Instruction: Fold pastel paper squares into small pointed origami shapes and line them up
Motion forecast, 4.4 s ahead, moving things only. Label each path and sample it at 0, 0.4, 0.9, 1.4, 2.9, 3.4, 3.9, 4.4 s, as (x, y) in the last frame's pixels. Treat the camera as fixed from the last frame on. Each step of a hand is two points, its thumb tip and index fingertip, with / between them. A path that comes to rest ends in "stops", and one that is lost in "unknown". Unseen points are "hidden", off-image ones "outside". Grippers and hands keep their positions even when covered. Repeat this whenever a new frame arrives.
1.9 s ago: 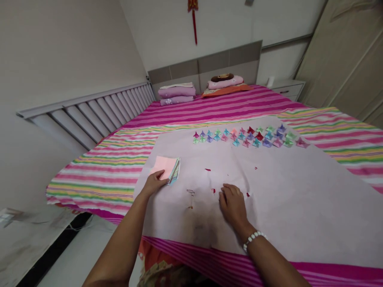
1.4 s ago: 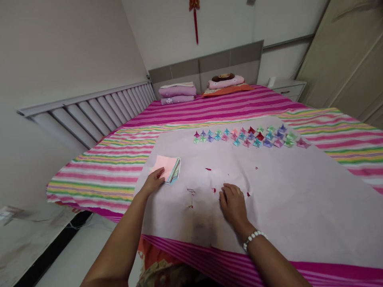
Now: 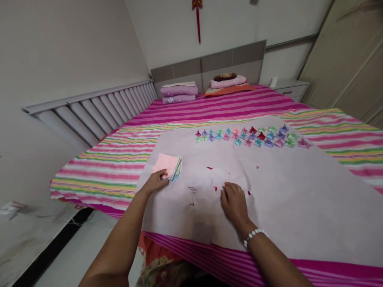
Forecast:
pink paper square: (167, 164) (164, 161) (174, 172) (219, 195) (248, 219) (233, 226) (226, 219) (223, 210)
left hand: (167, 180)/(168, 175) (161, 170)/(161, 169) (159, 173)/(161, 173) (204, 194)/(208, 190) (231, 216)/(246, 241) (233, 220)/(236, 219) (223, 212)/(226, 208) (225, 218)/(227, 213)
right hand: (224, 190)/(221, 188) (223, 190)/(221, 188) (219, 195)/(218, 193) (233, 208)/(223, 204) (261, 238)/(249, 234) (253, 234)/(257, 209) (236, 257)/(239, 227) (243, 230)/(240, 232)

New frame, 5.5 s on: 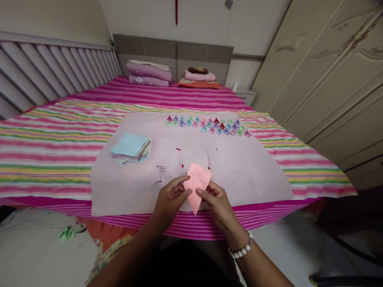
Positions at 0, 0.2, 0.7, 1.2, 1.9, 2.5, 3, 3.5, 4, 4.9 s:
pink paper square: (197, 185) (197, 186) (199, 191) (199, 192) (197, 193) (197, 191) (196, 193) (195, 179) (195, 186) (195, 182)
left hand: (193, 191)/(190, 178) (193, 190)/(190, 176) (194, 192)/(193, 183) (193, 187)/(189, 194) (191, 186)/(187, 196) (198, 192)/(198, 188) (191, 191)/(196, 184) (191, 181)/(191, 184) (198, 187)/(197, 183) (195, 189)/(187, 174)
right hand: (198, 189)/(196, 185) (198, 189)/(197, 183) (204, 182)/(203, 182) (196, 186)/(198, 187) (199, 185)/(199, 185) (195, 189)/(195, 194) (202, 188)/(197, 185) (201, 191)/(201, 178) (197, 189)/(200, 193) (195, 193)/(195, 191)

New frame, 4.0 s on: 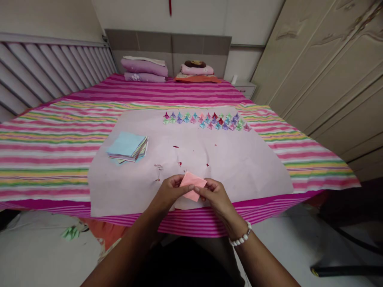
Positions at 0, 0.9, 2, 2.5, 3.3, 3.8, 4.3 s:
left hand: (195, 186)/(194, 181) (192, 188)/(185, 172) (193, 191)/(191, 176) (190, 186)/(194, 184) stops
right hand: (194, 187)/(198, 191) (192, 191)/(193, 189) (192, 191)/(196, 191) (196, 185)/(196, 189) (196, 184)/(198, 188) (197, 184)/(201, 186) (196, 185)/(202, 181)

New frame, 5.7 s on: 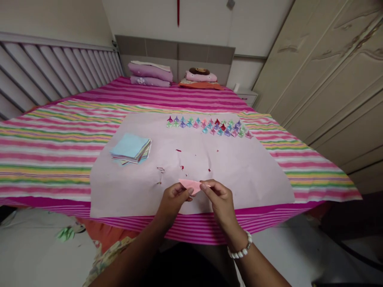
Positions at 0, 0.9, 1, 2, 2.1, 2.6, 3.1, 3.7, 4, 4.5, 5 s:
pink paper square: (191, 187) (196, 193) (197, 193) (197, 192) (199, 191) (195, 185) (192, 184) (190, 192) (190, 195) (192, 186) (192, 188)
left hand: (194, 188)/(194, 188) (193, 188)/(186, 189) (193, 188)/(188, 189) (194, 188)/(193, 183) (193, 188)/(194, 187) (195, 190)/(198, 189) (196, 186)/(189, 178) (192, 179)/(187, 193) (193, 180)/(191, 192) (193, 191)/(189, 187) (193, 190)/(192, 189)
right hand: (202, 185)/(201, 187) (198, 189)/(196, 187) (196, 190)/(197, 188) (201, 188)/(199, 186) (201, 187)/(200, 185) (201, 182)/(199, 187) (191, 191)/(194, 197) (188, 197)/(193, 205) (195, 188)/(198, 199) (199, 185)/(199, 193) (194, 190)/(195, 186)

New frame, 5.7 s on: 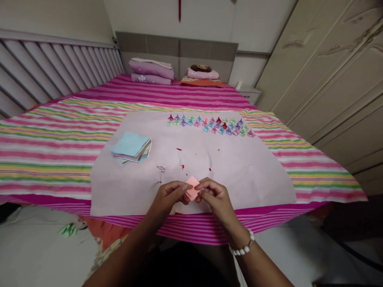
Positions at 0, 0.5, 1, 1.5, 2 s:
right hand: (198, 190)/(198, 189) (193, 189)/(196, 187) (195, 188)/(197, 186) (197, 189)/(196, 185) (196, 186)/(191, 185)

